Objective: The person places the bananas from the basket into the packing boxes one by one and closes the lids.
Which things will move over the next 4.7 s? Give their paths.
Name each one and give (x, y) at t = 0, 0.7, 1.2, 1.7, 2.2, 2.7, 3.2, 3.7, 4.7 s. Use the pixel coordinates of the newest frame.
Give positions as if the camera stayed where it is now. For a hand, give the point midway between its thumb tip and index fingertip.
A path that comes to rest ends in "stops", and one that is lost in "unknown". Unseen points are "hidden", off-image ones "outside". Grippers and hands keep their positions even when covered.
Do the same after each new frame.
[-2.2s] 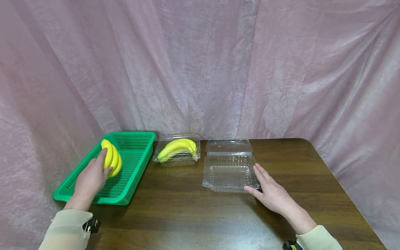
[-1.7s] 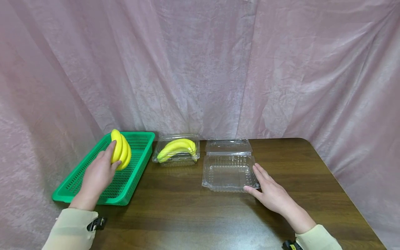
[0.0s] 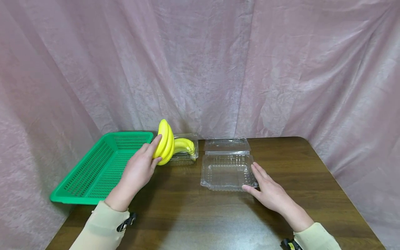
bunch of yellow bananas: (164, 142) (185, 146) (201, 149) (213, 153) (221, 159) (226, 164) (231, 168) (233, 174) (233, 175)
left hand: (160, 147) (180, 151) (195, 154) (206, 158) (216, 162) (220, 166) (225, 170) (227, 172) (223, 170)

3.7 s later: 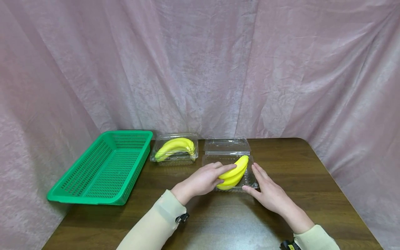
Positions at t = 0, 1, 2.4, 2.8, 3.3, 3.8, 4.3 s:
left hand: (227, 173) (223, 170) (222, 160) (215, 152) (215, 151) stops
right hand: (245, 175) (245, 174) (252, 166) (251, 155) (248, 150) stops

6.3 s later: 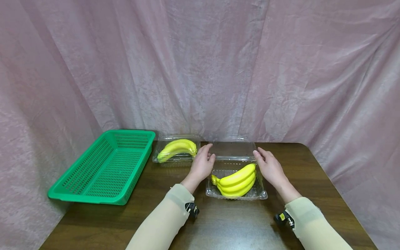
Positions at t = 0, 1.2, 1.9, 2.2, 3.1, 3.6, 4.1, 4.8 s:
right hand: (254, 149) (256, 154) (256, 151) (256, 149) (259, 147) (260, 148) (262, 152) (264, 155)

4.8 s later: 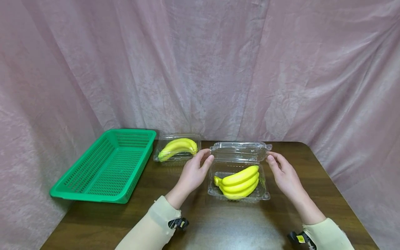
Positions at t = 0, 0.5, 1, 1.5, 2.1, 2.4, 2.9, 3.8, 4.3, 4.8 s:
left hand: (210, 153) (210, 153) (208, 152) (209, 157) (210, 165) (212, 169) (212, 172) (209, 176) (209, 180) (208, 185)
right hand: (265, 154) (265, 155) (265, 155) (267, 159) (267, 166) (264, 170) (262, 173) (263, 178) (262, 180) (261, 188)

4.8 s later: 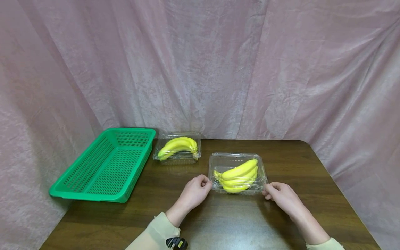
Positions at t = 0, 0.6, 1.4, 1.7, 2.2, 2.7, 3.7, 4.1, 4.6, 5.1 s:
left hand: (208, 184) (207, 187) (208, 186) (208, 187) (208, 184) (207, 180) (216, 179) (220, 184) (222, 187) unknown
right hand: (261, 187) (262, 191) (263, 192) (263, 191) (263, 190) (262, 183) (253, 185) (250, 190) (249, 190) (248, 187)

